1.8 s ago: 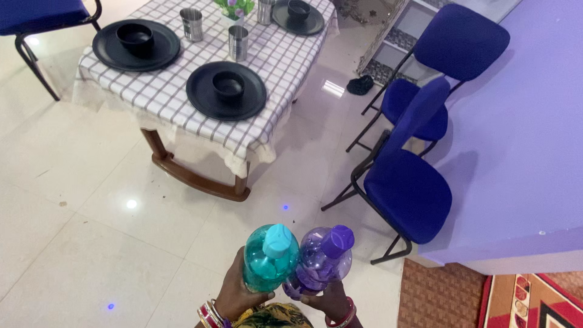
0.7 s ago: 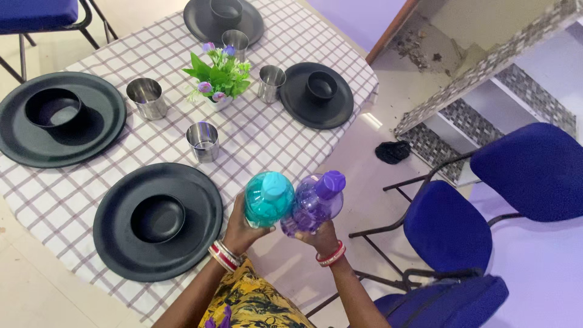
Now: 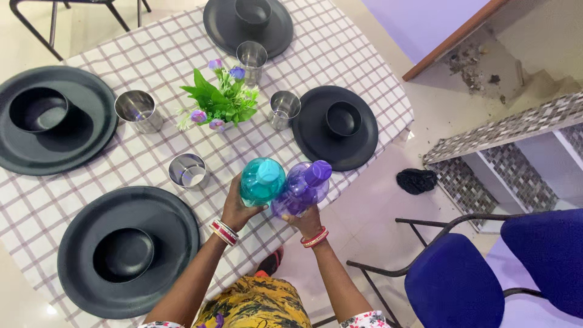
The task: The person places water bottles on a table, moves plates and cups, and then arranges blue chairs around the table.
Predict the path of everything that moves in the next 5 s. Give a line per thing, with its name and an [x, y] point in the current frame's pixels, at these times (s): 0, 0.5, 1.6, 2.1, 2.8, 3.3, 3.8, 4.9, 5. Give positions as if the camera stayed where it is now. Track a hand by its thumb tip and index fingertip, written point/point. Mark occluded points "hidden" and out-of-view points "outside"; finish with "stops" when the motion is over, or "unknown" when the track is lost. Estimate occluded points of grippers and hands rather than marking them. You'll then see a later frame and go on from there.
purple water bottle: [302, 189] [302, 199] [273, 309] outside outside outside outside outside [123, 1]
left hand: [267, 209]/[246, 170] [274, 217]/[236, 190] [253, 316]/[252, 277] outside outside outside outside [104, 8]/[136, 6] [126, 14]/[156, 16]
right hand: [282, 216]/[293, 191] [280, 223]/[285, 203] [252, 318]/[271, 291] outside outside outside outside [103, 26]/[134, 40] [123, 31]/[151, 47]

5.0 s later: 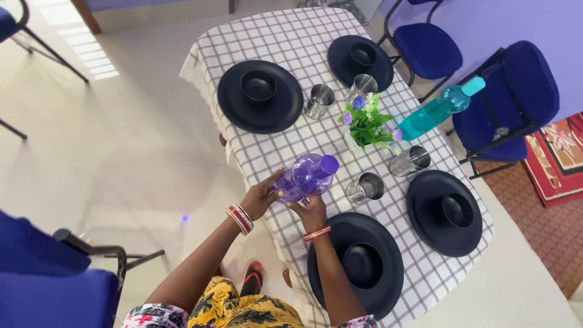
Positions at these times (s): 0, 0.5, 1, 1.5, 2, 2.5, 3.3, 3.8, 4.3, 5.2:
purple water bottle: [306, 178] [307, 152] [307, 158] stops
left hand: [282, 194]/[281, 170] [284, 174]/[291, 152] [284, 181]/[289, 157] [284, 182]/[287, 160] [286, 180]/[287, 157] [287, 180]/[288, 158] [283, 198]/[278, 178] [264, 294]/[263, 275] outside outside
right hand: [286, 205]/[300, 185] [287, 185]/[304, 171] [287, 187]/[302, 176] [288, 188]/[302, 179] [288, 186]/[303, 176] [287, 185]/[299, 178] [289, 204]/[308, 187] [284, 271]/[286, 253] outside [477, 326]/[470, 312]

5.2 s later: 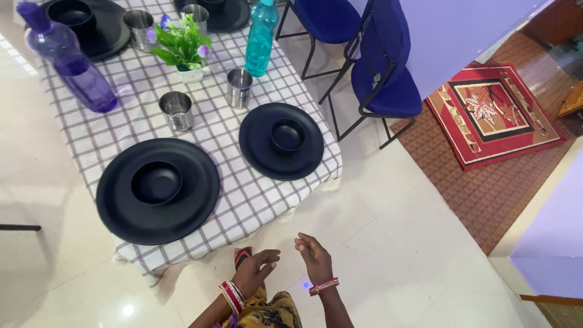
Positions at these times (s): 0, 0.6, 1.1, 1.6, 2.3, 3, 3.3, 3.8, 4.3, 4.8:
teal water bottle: [261, 36] [261, 36] [261, 36] [246, 34] [248, 30] stops
left hand: [274, 262]/[277, 251] [291, 114]/[284, 98] [259, 65]/[243, 64] [247, 63]/[230, 67] [252, 62]/[232, 66] [253, 61]/[232, 67] [254, 62]/[231, 68] [256, 66]/[235, 72] [277, 97]/[269, 90] [222, 105]/[216, 106]
right hand: [300, 245]/[300, 235] [320, 134]/[318, 126] [270, 75]/[270, 53] [252, 73]/[246, 51] [252, 72]/[243, 50] [252, 72]/[243, 50] [252, 73]/[243, 52] [255, 76]/[248, 54] [275, 92]/[269, 81] [258, 106]/[252, 89]

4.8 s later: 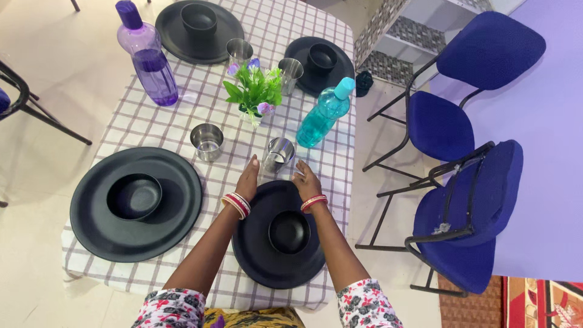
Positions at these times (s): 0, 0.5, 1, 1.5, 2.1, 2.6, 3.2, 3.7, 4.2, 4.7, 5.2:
steel cup: [278, 155] [280, 155] [294, 159] [290, 156] [286, 157] [280, 154] stops
left hand: [256, 162]/[255, 156] [263, 158]/[264, 153] [279, 164]/[278, 158] [274, 162]/[273, 156] [270, 160]/[269, 155] [265, 157]/[264, 150] [269, 160]/[263, 152] [194, 157]/[192, 149] [181, 141]/[194, 139] [178, 143]/[174, 139] [256, 169]/[249, 156]
right hand: [294, 179]/[301, 161] [284, 174]/[293, 155] [297, 176]/[305, 160] [292, 174]/[302, 157] [289, 176]/[296, 158] [284, 173]/[291, 155] [284, 173]/[291, 156] [249, 176]/[252, 165] [222, 164]/[223, 142] [221, 168]/[227, 146] [290, 179]/[298, 169]

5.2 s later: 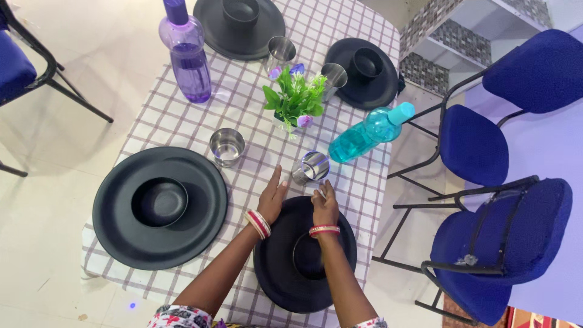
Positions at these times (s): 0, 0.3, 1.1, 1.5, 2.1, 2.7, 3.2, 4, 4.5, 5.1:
left hand: [284, 182]/[277, 165] [298, 173]/[293, 162] [300, 177]/[292, 164] [328, 225]/[321, 205] [429, 263]/[421, 244] [419, 183]/[407, 169] [389, 126]/[367, 119] [364, 97]/[343, 103] [365, 97]/[344, 103] [320, 100]/[305, 100]
right hand: [316, 193]/[325, 182] [315, 186]/[325, 169] [315, 189]/[325, 168] [346, 217]/[352, 202] [412, 252]/[412, 238] [417, 182]/[412, 171] [404, 112]/[400, 102] [374, 75]/[372, 55] [378, 64]/[374, 45] [338, 77]/[323, 65]

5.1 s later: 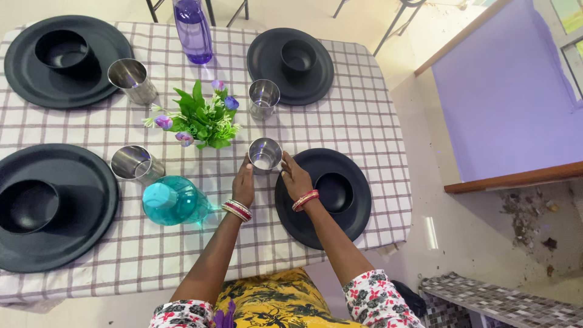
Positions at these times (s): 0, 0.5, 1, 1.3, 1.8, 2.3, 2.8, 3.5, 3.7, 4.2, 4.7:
left hand: [248, 165]/[247, 153] [258, 170]/[255, 158] [246, 142]/[248, 131] [247, 121]/[247, 111] [253, 114]/[249, 104] [249, 148]/[250, 138] [258, 166]/[256, 153] [262, 170]/[256, 157] [261, 170]/[256, 157] [262, 171]/[255, 158] [263, 184]/[254, 170]
right hand: [285, 173]/[286, 150] [288, 173]/[290, 152] [294, 147]/[292, 129] [282, 131]/[283, 109] [277, 127]/[278, 104] [295, 150]/[294, 129] [287, 175]/[282, 158] [286, 178]/[284, 159] [286, 178]/[284, 159] [285, 179]/[284, 159] [289, 192]/[292, 169]

